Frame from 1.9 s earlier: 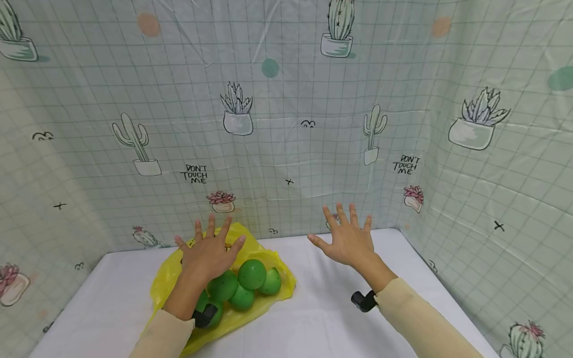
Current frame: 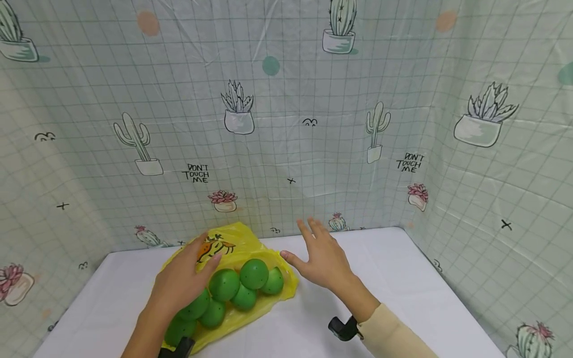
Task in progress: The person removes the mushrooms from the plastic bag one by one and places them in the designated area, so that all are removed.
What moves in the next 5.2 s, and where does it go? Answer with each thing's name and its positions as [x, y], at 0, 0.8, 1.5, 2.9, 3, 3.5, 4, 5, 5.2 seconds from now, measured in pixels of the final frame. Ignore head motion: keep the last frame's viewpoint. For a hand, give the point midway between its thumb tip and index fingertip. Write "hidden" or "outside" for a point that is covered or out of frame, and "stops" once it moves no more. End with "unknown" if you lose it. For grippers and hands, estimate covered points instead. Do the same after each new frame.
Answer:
left hand: [218, 242] [204, 257] [201, 272] [191, 271] stops
right hand: [294, 235] [273, 248] [262, 258] [258, 266] stops

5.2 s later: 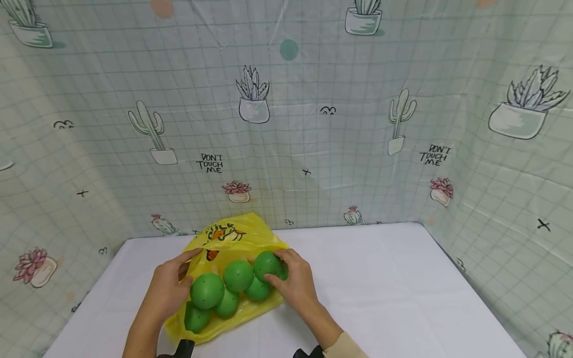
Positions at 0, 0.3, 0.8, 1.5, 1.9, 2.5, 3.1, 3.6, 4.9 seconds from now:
green toy mushroom: [267, 266] [267, 264] [267, 261] [273, 249] [287, 239] [315, 231] [323, 243] [324, 250] [318, 258]
right hand: [272, 261] [273, 260] [273, 258] [280, 246] [295, 237] [322, 231] [330, 240] [331, 247] [330, 248]

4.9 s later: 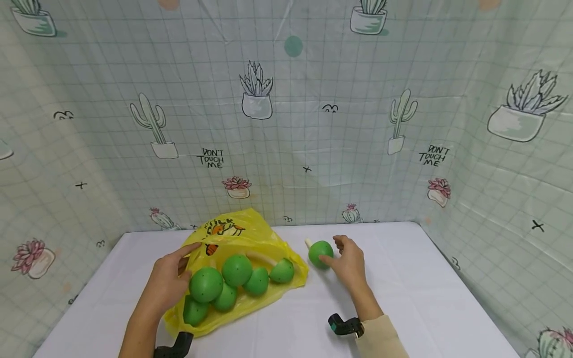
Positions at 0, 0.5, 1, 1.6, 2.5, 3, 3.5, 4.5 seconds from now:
right hand: [328, 246] [322, 239] [299, 241] [264, 255] [244, 265] [241, 266] [242, 266] [244, 262]

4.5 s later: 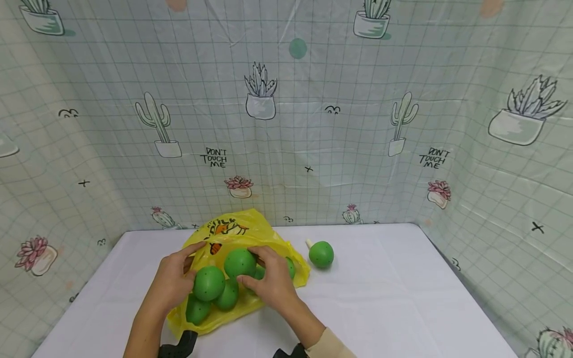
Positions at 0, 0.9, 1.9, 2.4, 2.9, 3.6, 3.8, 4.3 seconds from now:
green toy mushroom: [240, 265] [251, 255] [289, 235] [320, 226] [331, 229] [340, 236] [340, 238] [344, 242]
right hand: [246, 261] [258, 252] [298, 234] [327, 226] [338, 228] [346, 234] [347, 235] [351, 239]

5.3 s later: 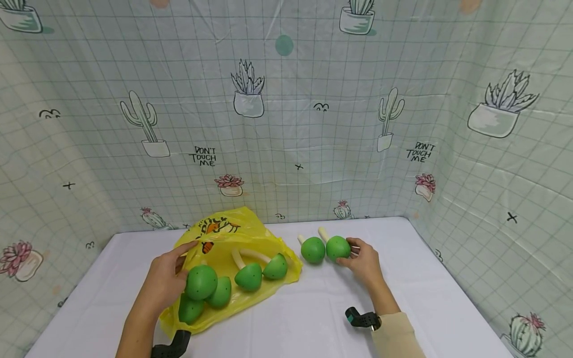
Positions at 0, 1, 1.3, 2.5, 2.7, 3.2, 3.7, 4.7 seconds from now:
right hand: [343, 248] [342, 248] [343, 247] [342, 236] [340, 234] [325, 234] [306, 236] [258, 246]

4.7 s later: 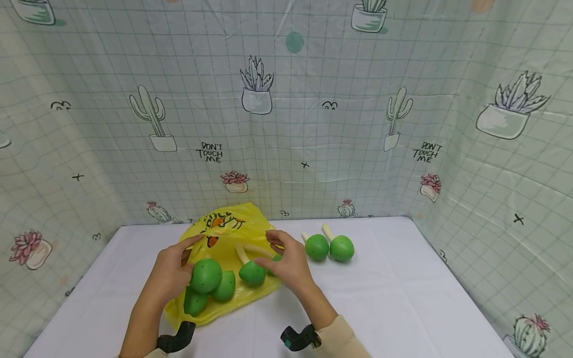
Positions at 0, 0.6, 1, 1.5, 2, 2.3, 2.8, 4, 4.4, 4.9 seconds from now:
green toy mushroom: [206, 275] [206, 275] [206, 275] [206, 275] [205, 275] [205, 276] [205, 276] [216, 271] [220, 267] [227, 258]
right hand: [264, 243] [237, 255] [223, 264] [217, 269] [213, 271] [211, 272] [213, 272] [223, 267] [227, 262] [236, 255]

